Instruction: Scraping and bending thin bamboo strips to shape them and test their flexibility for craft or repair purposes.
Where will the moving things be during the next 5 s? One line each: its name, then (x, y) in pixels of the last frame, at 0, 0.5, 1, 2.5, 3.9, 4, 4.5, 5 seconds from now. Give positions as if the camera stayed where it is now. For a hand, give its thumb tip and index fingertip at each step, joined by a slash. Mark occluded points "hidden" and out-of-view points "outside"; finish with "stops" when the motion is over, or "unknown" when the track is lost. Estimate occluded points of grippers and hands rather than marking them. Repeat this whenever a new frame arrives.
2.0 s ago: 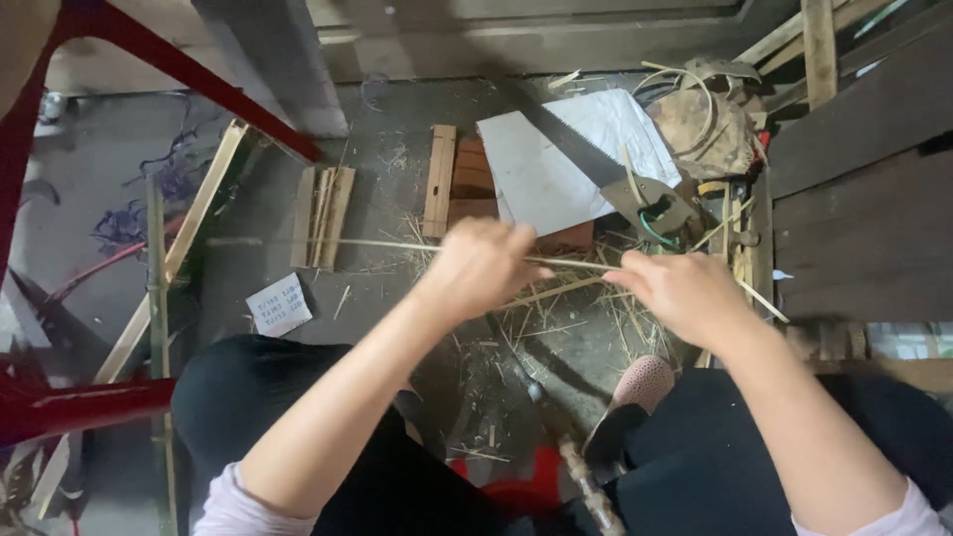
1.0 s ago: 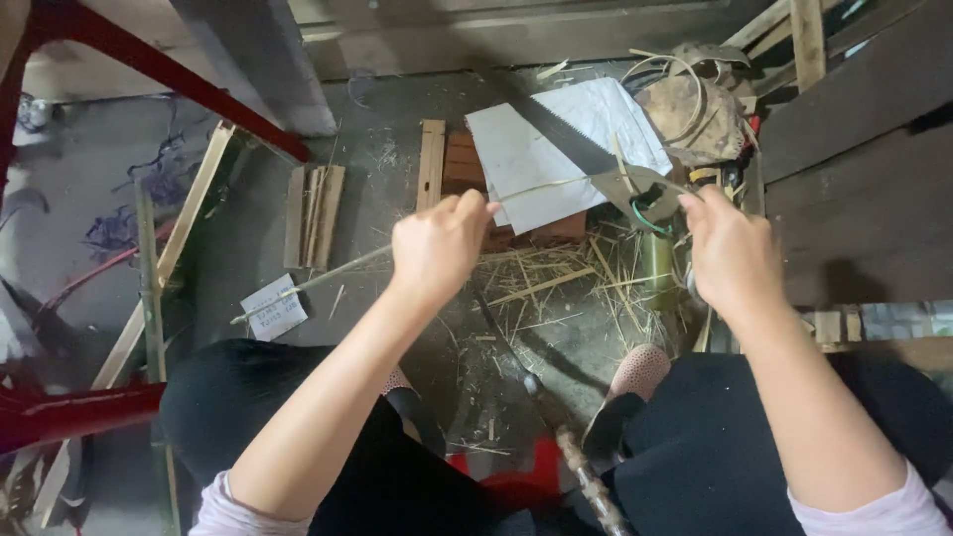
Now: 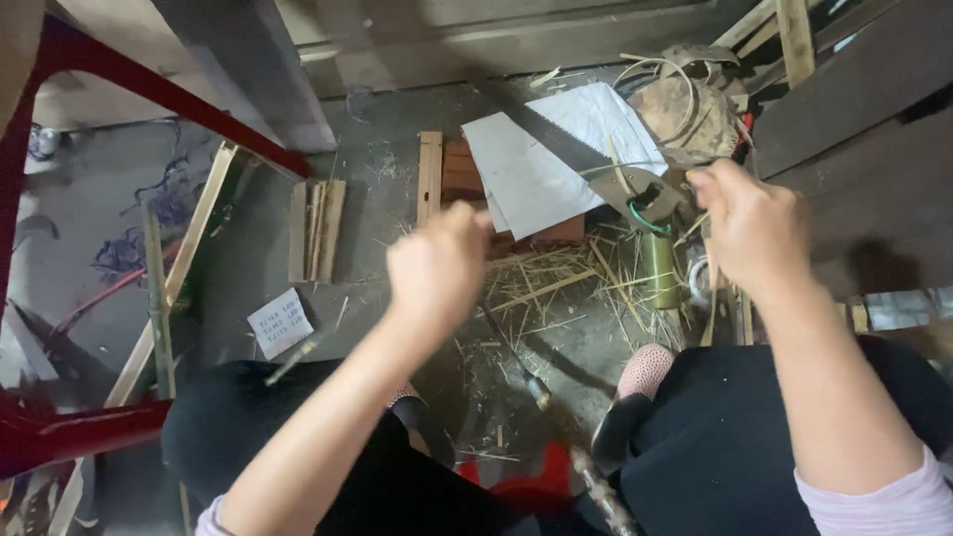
thin flexible bamboo strip: (479, 220) (490, 192) (529, 216) (386, 454) (440, 416) (372, 404) (365, 380) (473, 446)
left hand: (491, 208)/(463, 253) (476, 201)/(451, 231) (537, 204)/(519, 238) (418, 443)/(391, 489) (471, 411)/(446, 437) (424, 384)/(391, 413) (438, 354)/(408, 382) (516, 454)/(486, 460)
right hand: (700, 181)/(694, 178) (684, 176)/(681, 187) (772, 151)/(751, 176) (658, 354)/(653, 365) (661, 325)/(650, 338) (639, 365)/(627, 361) (656, 359)/(642, 365) (694, 340)/(680, 349)

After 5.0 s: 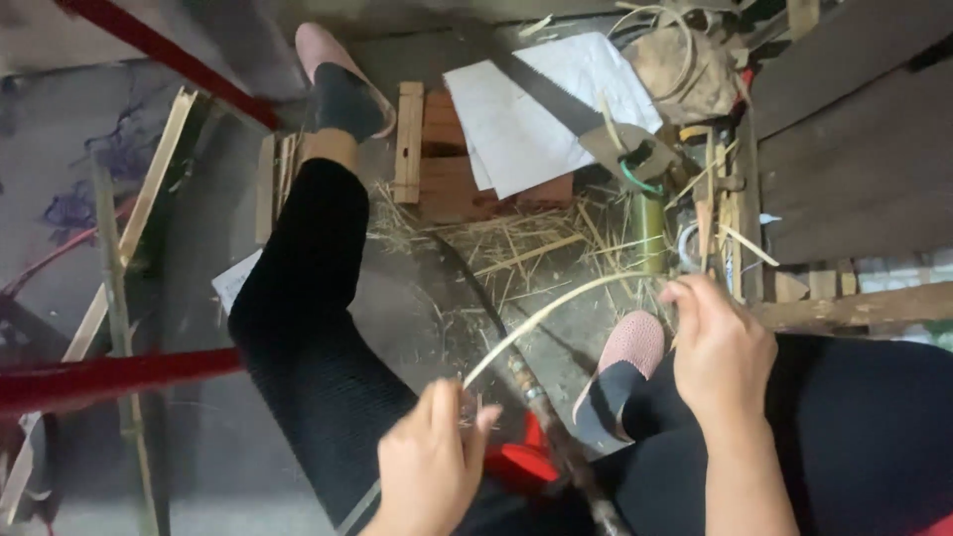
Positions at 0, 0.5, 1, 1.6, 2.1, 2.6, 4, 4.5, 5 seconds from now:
thin flexible bamboo strip: (447, 402) (433, 370) (434, 356) (373, 320) (409, 308) (425, 333) (467, 330) (470, 327) (460, 330)
left hand: (493, 409)/(461, 416) (447, 386)/(426, 390) (444, 372)/(421, 368) (410, 322)/(358, 340) (430, 303)/(391, 330) (439, 335)/(401, 347) (483, 330)/(446, 347) (490, 321)/(453, 356) (490, 342)/(442, 356)
right hand: (685, 290)/(669, 300) (668, 296)/(659, 303) (684, 290)/(665, 291) (603, 359)/(614, 322) (587, 329)/(581, 328) (569, 368)/(585, 331) (560, 335)/(605, 344) (530, 324)/(569, 337) (523, 325)/(547, 333)

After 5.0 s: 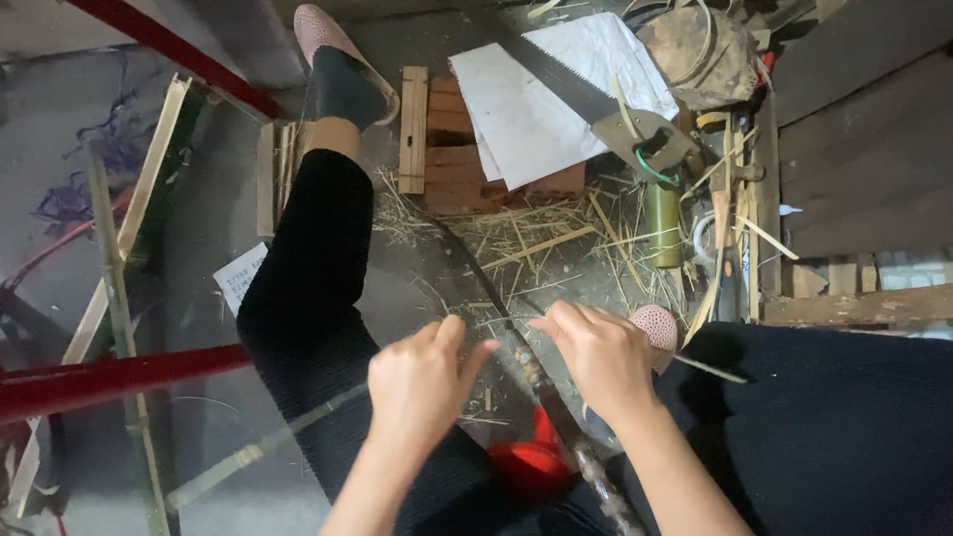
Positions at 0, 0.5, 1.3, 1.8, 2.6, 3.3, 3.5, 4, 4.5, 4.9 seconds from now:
thin flexible bamboo strip: (469, 331) (474, 324) (466, 339) (476, 328) (468, 336) (491, 344) (511, 311) (486, 316) (530, 248) (535, 286)
left hand: (500, 343)/(450, 358) (490, 322)/(453, 353) (477, 339)/(456, 355) (494, 321)/(462, 362) (490, 334)/(448, 361) (472, 364)/(470, 275) (364, 345)/(337, 263) (327, 315)/(306, 316) (363, 338)/(344, 375) (330, 338)/(302, 356)
right hand: (535, 326)/(559, 334) (534, 329)/(561, 336) (534, 331)/(546, 338) (539, 328)/(562, 329) (558, 348)/(568, 350) (573, 350)/(569, 356) (593, 333)/(595, 336) (551, 335)/(557, 325) (554, 258)/(577, 259) (493, 344)/(497, 276)

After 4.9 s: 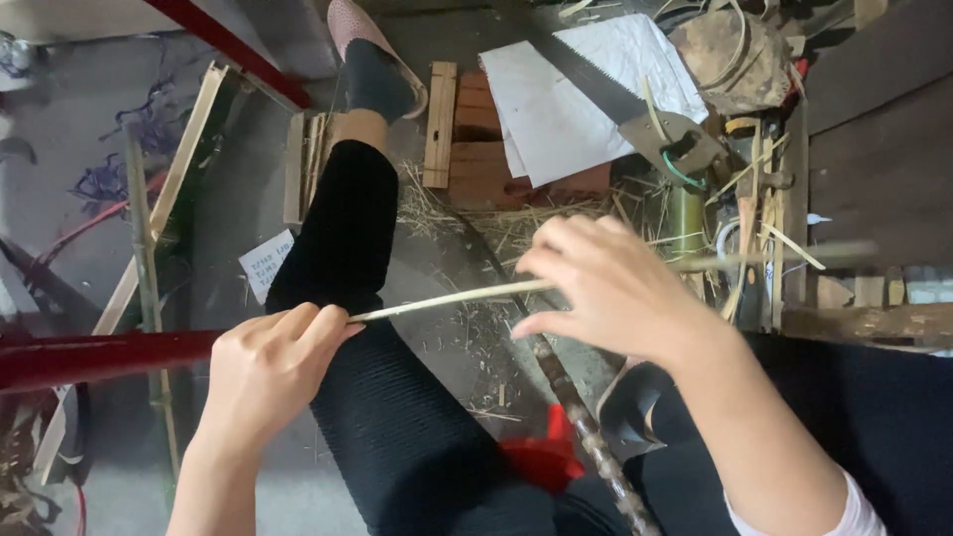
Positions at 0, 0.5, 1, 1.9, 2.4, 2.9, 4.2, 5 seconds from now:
thin flexible bamboo strip: (558, 281) (540, 255) (539, 243) (635, 221) (623, 271) (679, 295) (616, 333) (619, 327)
left hand: (355, 322)/(329, 339) (389, 316)/(379, 328) (375, 272)/(366, 294) (468, 324)/(435, 339) (482, 356)/(463, 399) (515, 355)/(481, 377) (485, 322)/(461, 376) (486, 330)/(459, 380)
right hand: (515, 336)/(521, 270) (514, 266)/(548, 265) (518, 255)/(555, 263) (493, 273)/(507, 277) (497, 348)/(543, 343) (526, 359)/(541, 353) (500, 358)/(537, 372) (500, 361)/(525, 368)

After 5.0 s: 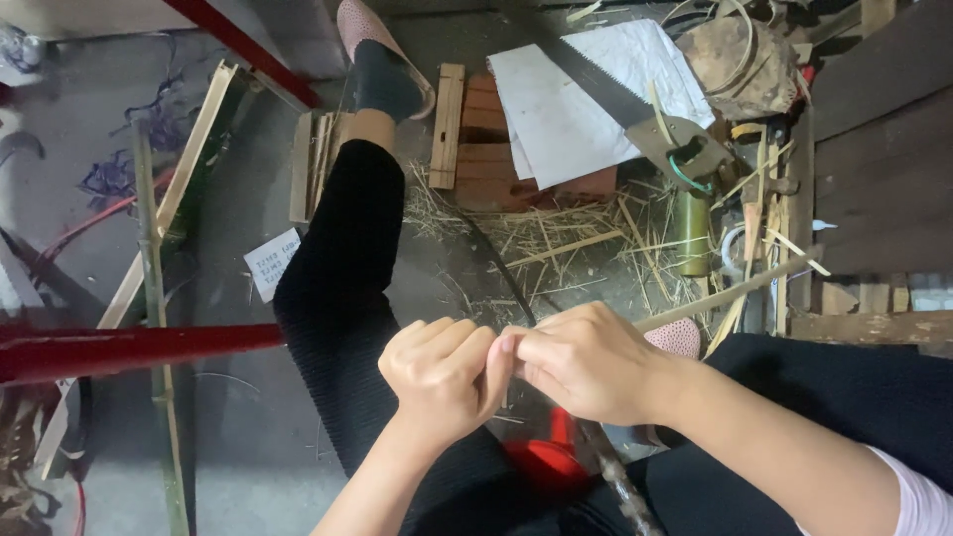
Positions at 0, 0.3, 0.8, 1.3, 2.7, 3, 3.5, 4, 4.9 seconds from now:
thin flexible bamboo strip: (633, 329) (622, 334) (619, 338) (614, 344) (668, 278) (687, 257) (618, 199) (583, 194) (559, 301)
left hand: (501, 330)/(473, 379) (505, 334)/(472, 385) (509, 336)/(472, 379) (505, 354)/(459, 388) (521, 332)/(485, 365) (519, 343)/(473, 364) (407, 298)/(384, 343) (435, 298)/(436, 355) (451, 296)/(476, 291)
right hand: (512, 362)/(537, 369) (514, 368)/(543, 378) (508, 369)/(529, 377) (506, 383)/(531, 385) (519, 332)/(511, 322) (533, 341)/(509, 255) (649, 206)/(651, 204) (596, 207)/(623, 216) (569, 300)/(566, 281)

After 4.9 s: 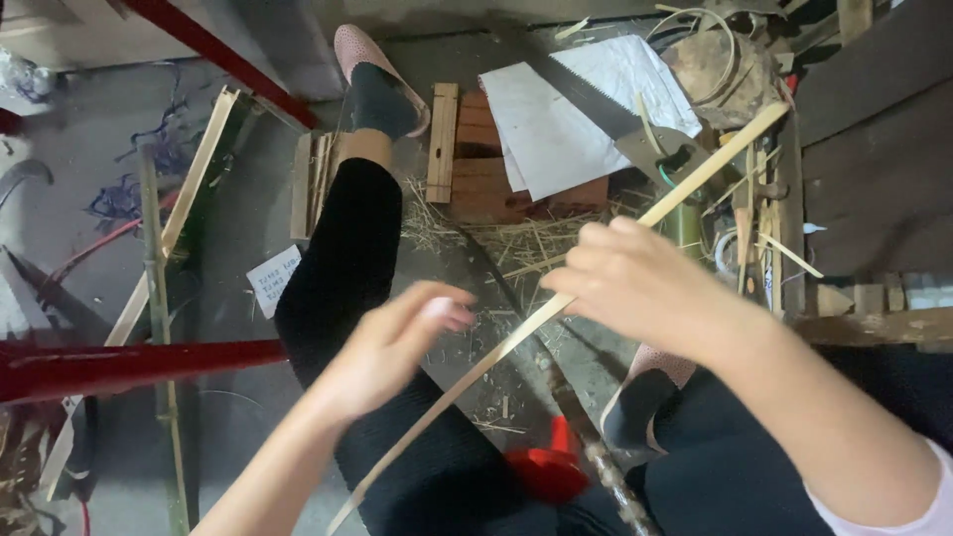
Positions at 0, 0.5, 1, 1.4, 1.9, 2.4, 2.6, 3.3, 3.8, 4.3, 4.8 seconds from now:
thin flexible bamboo strip: (551, 308) (505, 289) (515, 313) (494, 297) (490, 280) (493, 287) (491, 282) (505, 291) (474, 294) (458, 322) (436, 329)
left hand: (444, 305)/(469, 300) (486, 286)/(482, 326) (495, 303)/(515, 348) (488, 302)/(479, 309) (494, 275)/(480, 294) (497, 288)/(485, 302) (498, 281)/(484, 295) (501, 311)/(487, 322) (467, 294)/(470, 339) (443, 328)/(430, 380) (428, 324)/(421, 371)
right hand: (561, 307)/(558, 288) (534, 277)/(576, 267) (542, 290)/(581, 272) (532, 294)/(552, 285) (524, 275)/(549, 282) (525, 278)/(546, 285) (529, 278)/(547, 284) (579, 231)/(586, 214) (559, 213)/(561, 208) (561, 225)/(553, 172) (555, 252)/(602, 251)

